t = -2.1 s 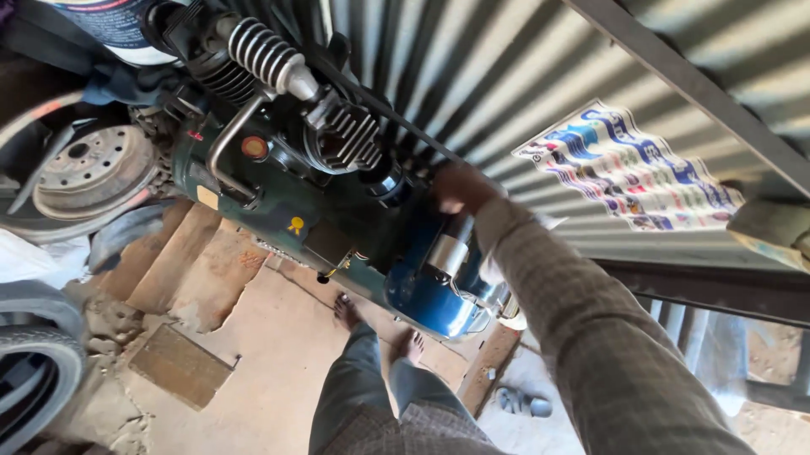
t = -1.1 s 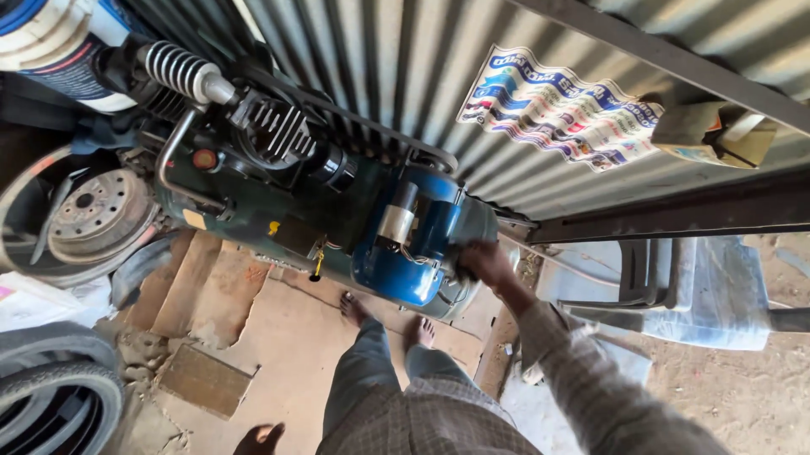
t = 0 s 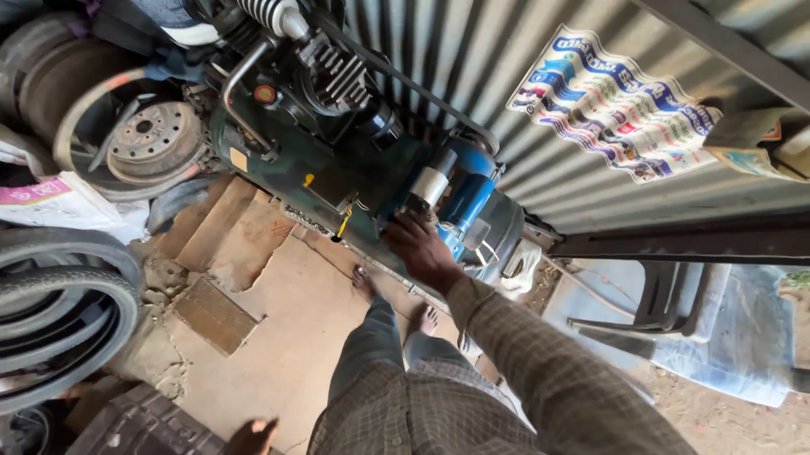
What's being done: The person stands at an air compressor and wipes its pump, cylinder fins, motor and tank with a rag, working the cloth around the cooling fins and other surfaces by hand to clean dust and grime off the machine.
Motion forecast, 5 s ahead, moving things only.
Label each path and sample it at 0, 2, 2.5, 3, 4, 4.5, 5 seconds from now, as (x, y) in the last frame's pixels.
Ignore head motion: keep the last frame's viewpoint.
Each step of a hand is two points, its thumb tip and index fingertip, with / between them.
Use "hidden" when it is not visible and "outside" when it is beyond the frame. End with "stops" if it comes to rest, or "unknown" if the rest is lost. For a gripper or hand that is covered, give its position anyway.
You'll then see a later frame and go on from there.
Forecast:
dirty grey rag: (410, 214) (344, 35) (335, 71) (314, 61) (355, 103) (338, 130) (333, 119)
right hand: (403, 250)/(382, 241) (352, 30)/(364, 24) (320, 76)/(334, 68) (299, 69)/(314, 65) (361, 104)/(375, 104) (332, 132)/(347, 120) (326, 125)/(339, 124)

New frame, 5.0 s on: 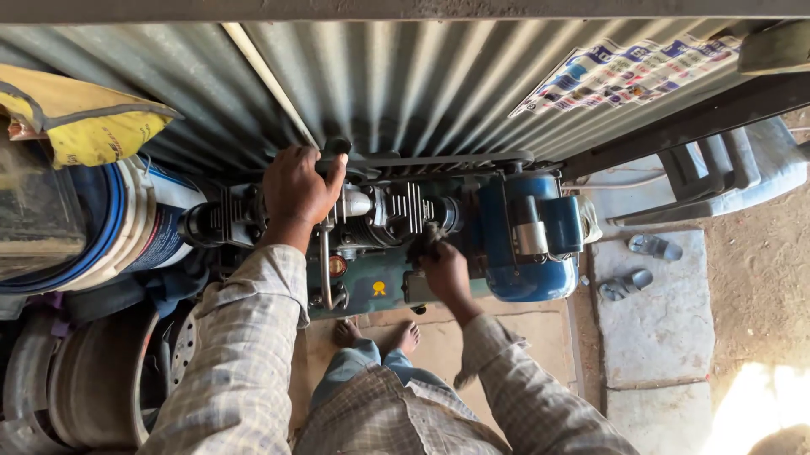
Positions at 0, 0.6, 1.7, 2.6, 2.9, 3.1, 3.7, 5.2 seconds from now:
dirty grey rag: (427, 240) (419, 190) (397, 222) (326, 265) (290, 184) (322, 210) (289, 261) (251, 314)
left hand: (343, 155)/(318, 158) (343, 158)/(318, 164) (326, 149)/(309, 153) (277, 157)/(294, 145) (219, 299)/(223, 287) (228, 324)/(234, 318) (254, 359)/(257, 354) (241, 316)/(251, 310)
right hand: (428, 249)/(433, 240) (427, 188)/(425, 185) (381, 236)/(384, 229) (335, 276)/(331, 259) (287, 205)/(293, 179) (297, 166)/(315, 170) (294, 278)/(280, 249) (263, 316)/(257, 288)

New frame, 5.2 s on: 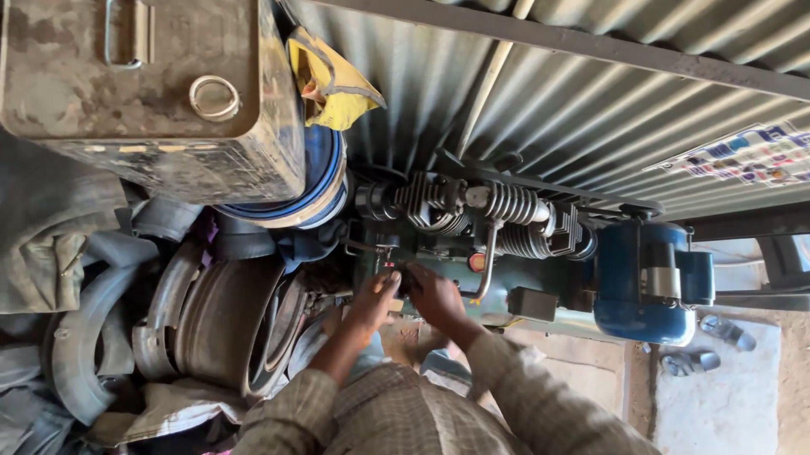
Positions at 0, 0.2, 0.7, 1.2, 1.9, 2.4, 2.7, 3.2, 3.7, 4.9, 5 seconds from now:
dirty grey rag: (402, 281) (407, 286) (430, 217) (462, 239) (551, 287) (543, 296) (563, 283) (534, 278) (533, 247) (542, 271) (530, 259)
left hand: (396, 279)/(398, 277) (404, 258)/(409, 261) (423, 233)/(431, 205) (451, 248)/(457, 232) (527, 270)/(525, 274) (581, 280)/(583, 269) (541, 284)/(518, 265) (518, 252)/(516, 243) (512, 229)/(512, 231) (533, 278)/(527, 262) (526, 261)/(518, 248)
right hand: (416, 284)/(413, 259) (408, 316)/(416, 275) (481, 319)/(479, 307) (514, 314)/(517, 291) (618, 298)/(622, 300) (571, 294)/(571, 256) (588, 293)/(576, 277) (551, 291)/(545, 292) (547, 255)/(541, 256) (561, 280)/(560, 269) (552, 273)/(549, 265)

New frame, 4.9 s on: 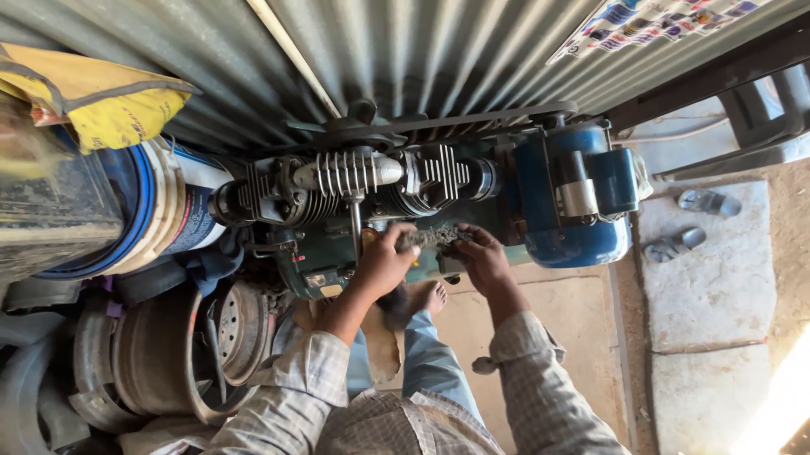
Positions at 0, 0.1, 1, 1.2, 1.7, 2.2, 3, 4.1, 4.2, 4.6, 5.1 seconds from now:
dirty grey rag: (433, 236) (421, 225) (424, 206) (427, 208) (424, 214) (426, 218) (421, 220) (425, 218) (426, 217) (425, 212) (419, 218)
left hand: (417, 251)/(411, 233) (409, 232)/(400, 220) (406, 188)/(398, 195) (398, 179)/(390, 181) (416, 210)/(411, 210) (419, 216)/(417, 220) (404, 209)/(411, 216) (420, 200)/(397, 186) (422, 200)/(399, 195) (440, 225)/(417, 227) (422, 218)/(418, 230)
right hand: (461, 237)/(459, 224) (452, 231)/(449, 222) (451, 210)/(448, 210) (447, 212)/(446, 208) (454, 194)/(452, 185) (454, 192)/(444, 188) (452, 212)/(440, 211) (390, 164)/(381, 154) (394, 166)/(384, 156) (401, 145)/(402, 140) (439, 139)/(441, 138)

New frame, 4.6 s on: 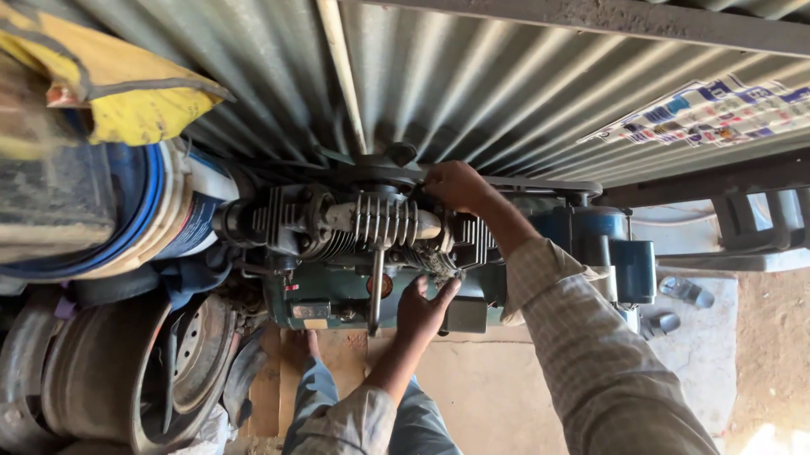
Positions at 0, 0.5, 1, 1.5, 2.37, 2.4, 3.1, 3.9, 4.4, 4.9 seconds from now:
dirty grey rag: (437, 263) (428, 267) (423, 265) (414, 262) (415, 257) (414, 257) (408, 249) (408, 275) (418, 266) (371, 282)
left hand: (452, 282)/(425, 277) (438, 273)/(431, 284) (439, 275)/(428, 285) (427, 274)/(420, 287) (425, 270)/(420, 279) (422, 266)/(418, 276) (420, 254)/(416, 269) (425, 286)/(414, 290) (431, 287)/(429, 294) (372, 317)/(377, 330)
right hand: (425, 189)/(425, 184) (458, 186)/(459, 186) (417, 189)/(414, 175) (428, 195)/(426, 184) (448, 190)/(442, 180) (448, 193)/(443, 183) (452, 197)/(451, 195) (405, 215)/(395, 185) (396, 210)/(386, 202) (357, 209)/(351, 204)

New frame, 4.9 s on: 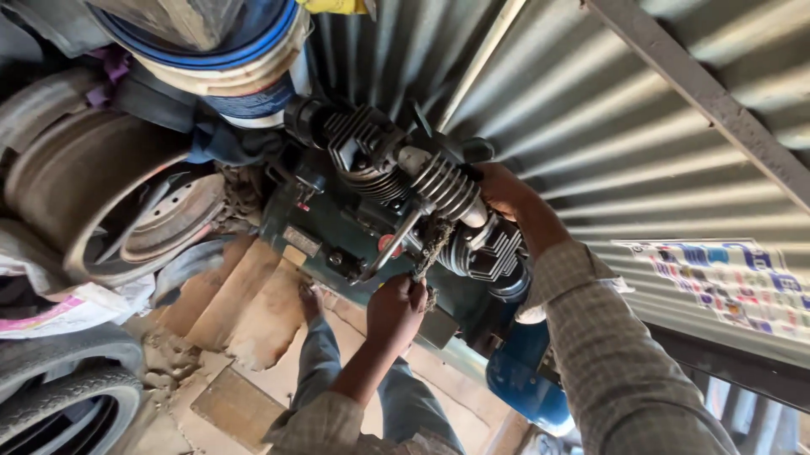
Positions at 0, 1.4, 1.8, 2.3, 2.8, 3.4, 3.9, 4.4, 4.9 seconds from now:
dirty grey rag: (433, 249) (442, 251) (441, 274) (427, 245) (413, 243) (433, 286) (422, 261) (422, 271) (425, 250)
left hand: (421, 277)/(415, 291) (443, 268)/(435, 272) (448, 292)/(442, 291) (429, 265)/(419, 274) (399, 274)/(392, 285) (433, 306)/(425, 303) (424, 286)/(416, 286) (427, 286)/(421, 284) (428, 270)/(419, 275)
right hand: (460, 182)/(454, 176) (496, 203)/(496, 206) (441, 186)/(432, 178) (474, 168)/(481, 160) (459, 167)/(460, 163) (468, 175)/(462, 177) (473, 185)/(474, 181) (451, 178)/(449, 166) (485, 191)/(500, 190)

